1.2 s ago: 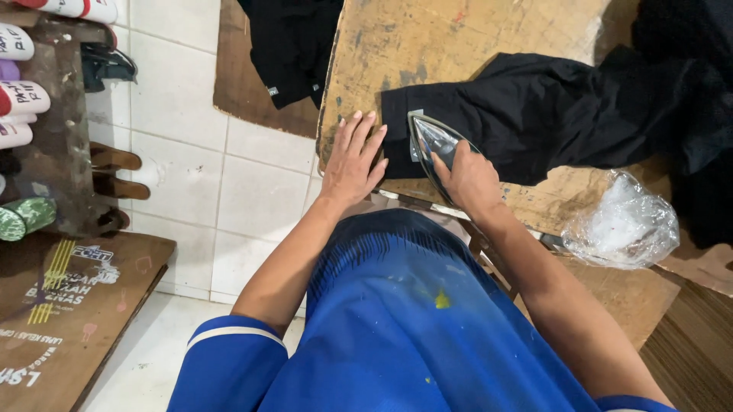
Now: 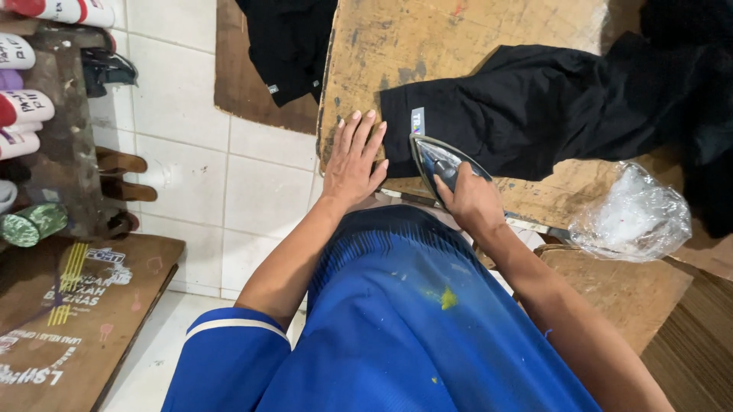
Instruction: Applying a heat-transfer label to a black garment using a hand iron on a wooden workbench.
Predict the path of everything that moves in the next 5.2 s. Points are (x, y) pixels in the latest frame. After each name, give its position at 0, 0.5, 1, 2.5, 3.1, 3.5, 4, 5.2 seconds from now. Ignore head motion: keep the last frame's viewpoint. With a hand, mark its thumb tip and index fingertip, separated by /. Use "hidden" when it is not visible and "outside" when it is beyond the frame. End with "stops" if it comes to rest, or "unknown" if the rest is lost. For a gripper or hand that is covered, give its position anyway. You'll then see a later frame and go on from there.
hand iron: (449, 169) (450, 185) (455, 183) (438, 140) (436, 153) (518, 267) (671, 368) (625, 343)
left hand: (387, 160)/(385, 124) (386, 162)/(384, 127) (387, 160)/(386, 125) (386, 159)/(386, 122) (387, 164)/(387, 126) (386, 190)/(376, 156) (394, 197)/(383, 171) (392, 136)/(372, 118)
right hand: (432, 179)/(461, 181) (439, 191)/(463, 187) (436, 193)/(466, 193) (428, 153)/(454, 159) (427, 154)/(453, 160) (516, 233)/(518, 234) (683, 357)/(658, 337) (544, 177)/(566, 170)

